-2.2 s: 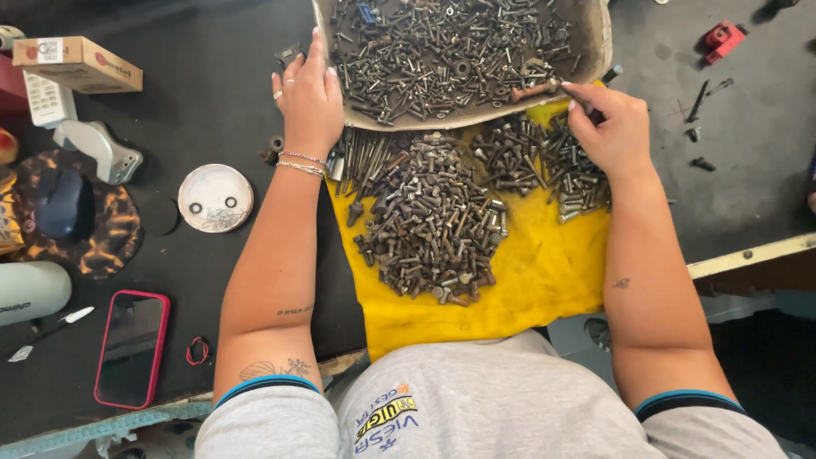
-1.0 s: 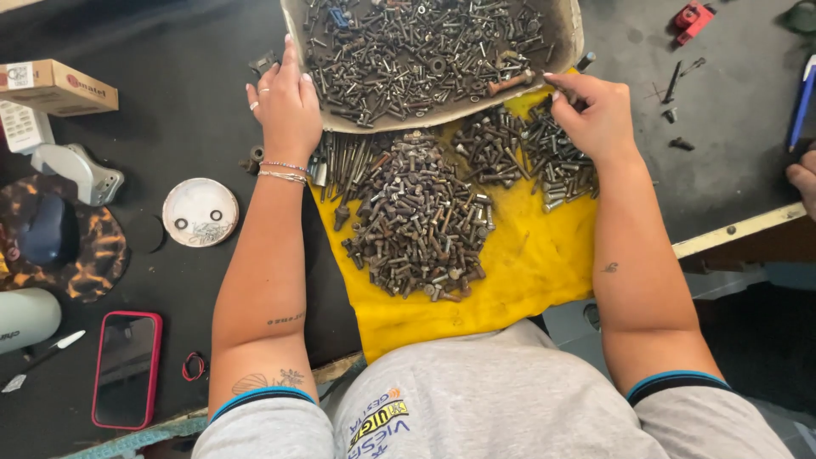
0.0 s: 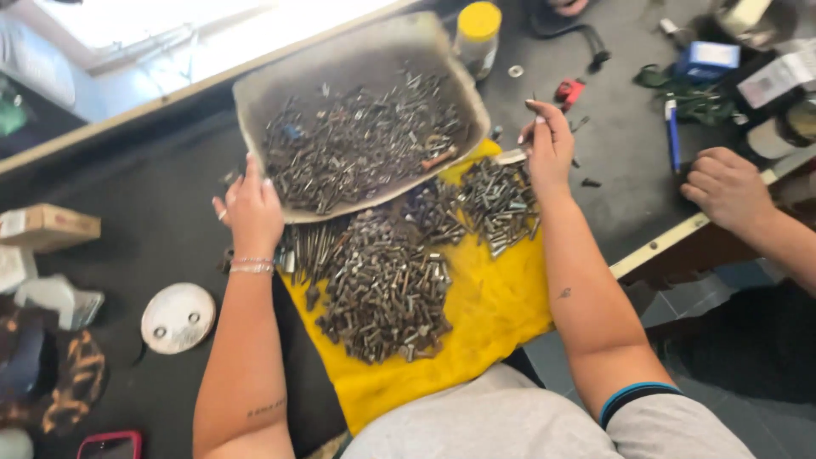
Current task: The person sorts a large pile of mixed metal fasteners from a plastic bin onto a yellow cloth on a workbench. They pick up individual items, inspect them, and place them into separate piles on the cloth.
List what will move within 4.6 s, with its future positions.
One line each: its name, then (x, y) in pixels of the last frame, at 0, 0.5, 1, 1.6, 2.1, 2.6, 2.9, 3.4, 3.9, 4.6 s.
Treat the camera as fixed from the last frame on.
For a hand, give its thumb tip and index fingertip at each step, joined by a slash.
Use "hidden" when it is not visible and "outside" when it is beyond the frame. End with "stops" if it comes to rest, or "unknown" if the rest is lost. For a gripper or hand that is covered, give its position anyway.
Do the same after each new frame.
thin dark metal screw: (533, 101) (533, 104) (497, 125) (503, 122) (480, 130) (479, 134) (480, 136) (592, 93) (616, 104) (576, 98)
right hand: (541, 121)/(527, 104) (540, 122)/(522, 111) (515, 131)/(497, 120) (512, 131)/(518, 102) (488, 147)/(484, 125) (488, 151)/(481, 135) (488, 146)/(479, 134) (587, 105)/(578, 102) (607, 116)/(594, 107) (575, 108)/(564, 110)

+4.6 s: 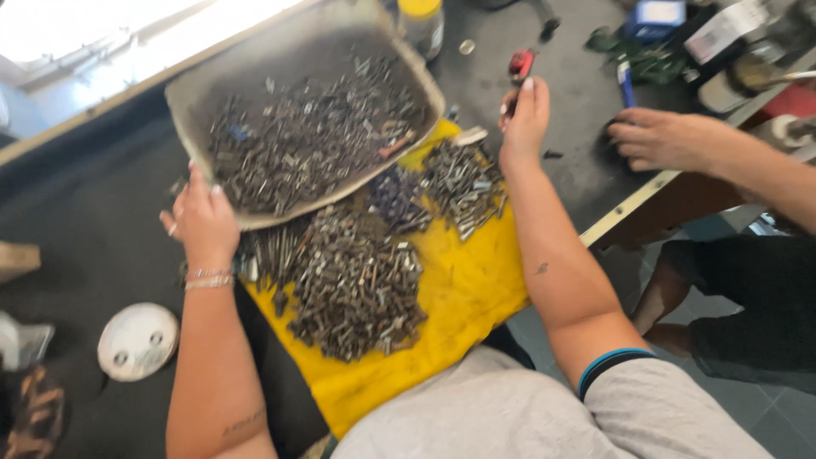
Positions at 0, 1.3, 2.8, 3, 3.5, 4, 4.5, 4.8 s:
thin dark metal screw: (529, 71) (588, 66) (589, 72) (581, 70) (570, 65) (559, 65) stops
right hand: (529, 81)/(518, 84) (572, 73)/(565, 49) (598, 73)/(585, 70) (587, 70)/(580, 69) (562, 70)/(558, 76) (552, 73)/(547, 74) stops

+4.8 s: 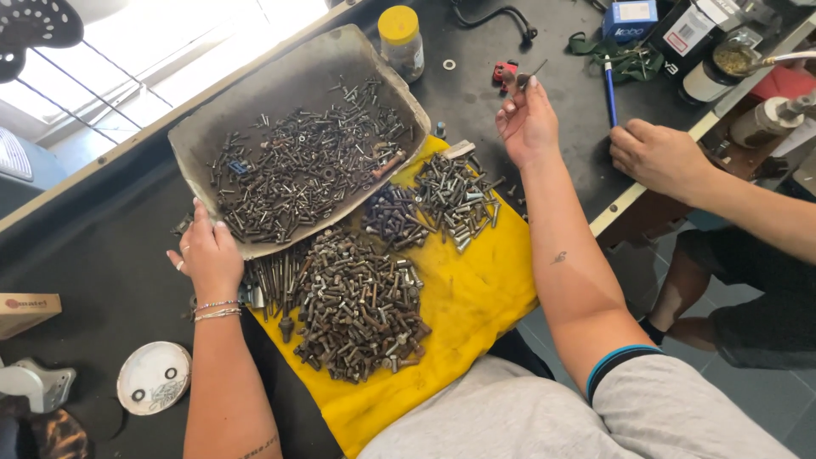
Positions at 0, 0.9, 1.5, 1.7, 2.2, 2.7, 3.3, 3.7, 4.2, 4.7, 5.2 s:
thin dark metal screw: (537, 70) (542, 84) (552, 81) (553, 83) (553, 81) (553, 83) (525, 77) (519, 80) (524, 82) (541, 87) (541, 85)
right hand: (532, 78)/(525, 79) (546, 76)/(536, 78) (550, 76)/(537, 52) (552, 78)/(542, 52) (550, 76)/(539, 51) (550, 77)/(538, 52) (535, 79)/(529, 70) (515, 86)/(504, 77) (519, 87)/(500, 67) (520, 97)/(524, 83) (518, 96)/(527, 97)

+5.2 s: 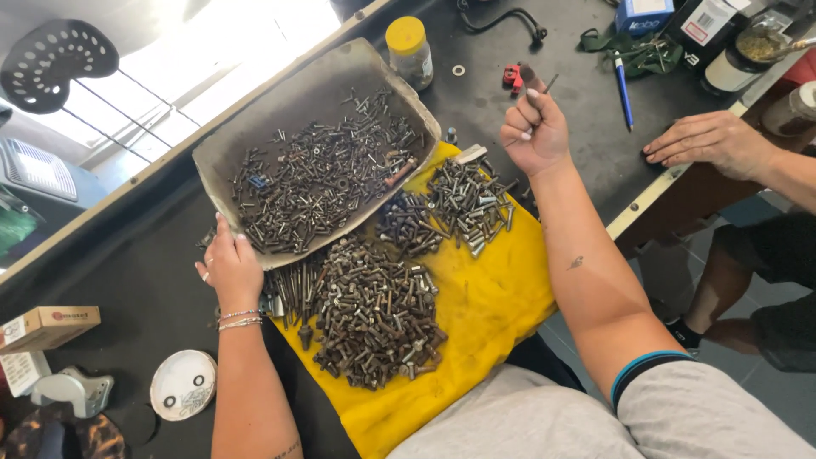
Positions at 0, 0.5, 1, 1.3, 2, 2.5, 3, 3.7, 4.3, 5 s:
thin dark metal screw: (549, 84) (548, 83) (559, 85) (553, 85) (541, 85) (533, 85) (486, 115) (419, 159) (500, 153) (546, 161)
right hand: (526, 96)/(535, 97) (529, 91)/(543, 106) (545, 82)/(536, 62) (478, 117)/(471, 88) (478, 118)/(475, 91) (542, 86)/(536, 90) (492, 104)/(491, 102) (435, 164)/(425, 158) (511, 148)/(506, 141) (554, 166)/(555, 158)

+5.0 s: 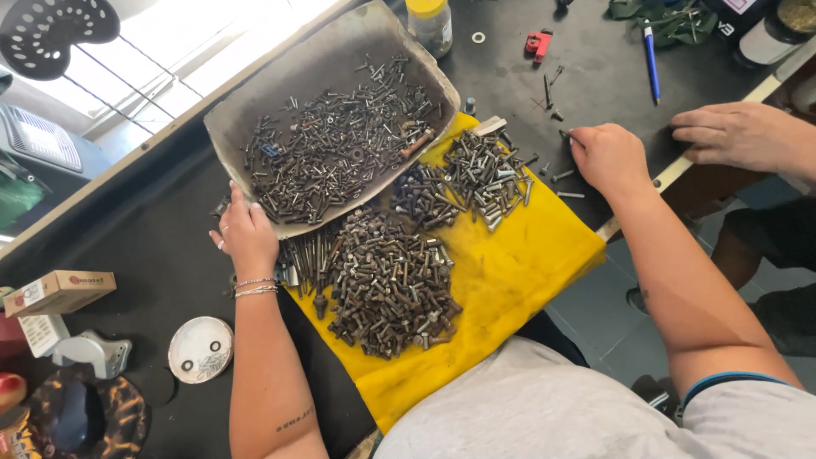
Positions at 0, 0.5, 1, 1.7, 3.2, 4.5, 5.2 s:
thin dark metal screw: (564, 136) (564, 136) (565, 136) (624, 178) (529, 133) (431, 115) (429, 117)
right hand: (572, 142)/(573, 134) (572, 144)/(572, 135) (570, 147)/(570, 136) (629, 188)/(631, 180) (545, 143)/(537, 131) (440, 120)/(434, 112) (440, 121)/(433, 114)

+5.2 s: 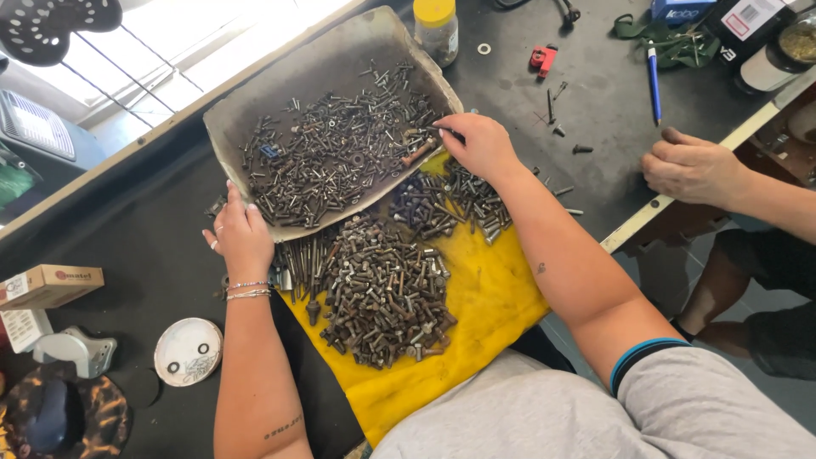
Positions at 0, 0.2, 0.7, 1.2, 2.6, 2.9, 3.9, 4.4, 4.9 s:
thin dark metal screw: (432, 125) (432, 125) (433, 126) (434, 127) (537, 62) (518, 68) (496, 70) stops
left hand: (251, 208)/(231, 183) (250, 208)/(230, 183) (252, 206)/(231, 182) (269, 195)/(269, 175) (317, 142)/(316, 142) (336, 155)/(328, 147) (297, 168)/(294, 167) (313, 177)/(333, 171) (325, 180)/(322, 170)
right hand: (443, 129)/(436, 121) (443, 130)/(436, 121) (444, 131)/(437, 122) (443, 135)/(437, 125) (544, 66)/(535, 96) (523, 68)/(519, 101) (505, 74)/(499, 85) (503, 76)/(496, 81) (500, 77)/(495, 79)

